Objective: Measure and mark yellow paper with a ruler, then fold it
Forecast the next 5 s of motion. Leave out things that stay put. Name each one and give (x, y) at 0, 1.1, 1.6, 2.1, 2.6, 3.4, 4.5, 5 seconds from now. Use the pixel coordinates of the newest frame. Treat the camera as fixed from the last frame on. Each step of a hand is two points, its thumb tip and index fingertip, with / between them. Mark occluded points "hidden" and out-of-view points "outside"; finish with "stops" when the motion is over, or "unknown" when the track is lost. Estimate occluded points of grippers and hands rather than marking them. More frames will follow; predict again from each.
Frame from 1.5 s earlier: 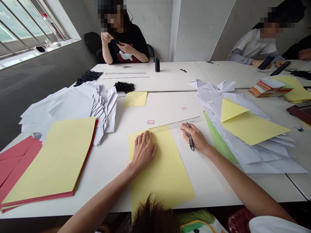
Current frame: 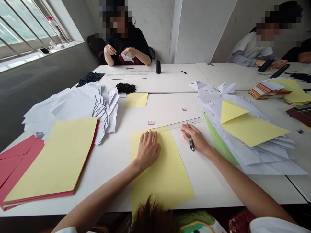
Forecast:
black and silver pen: (190, 138) (154, 113) (152, 116) stops
right hand: (185, 134)/(180, 131) (147, 120)/(148, 121) (148, 124)/(152, 124) stops

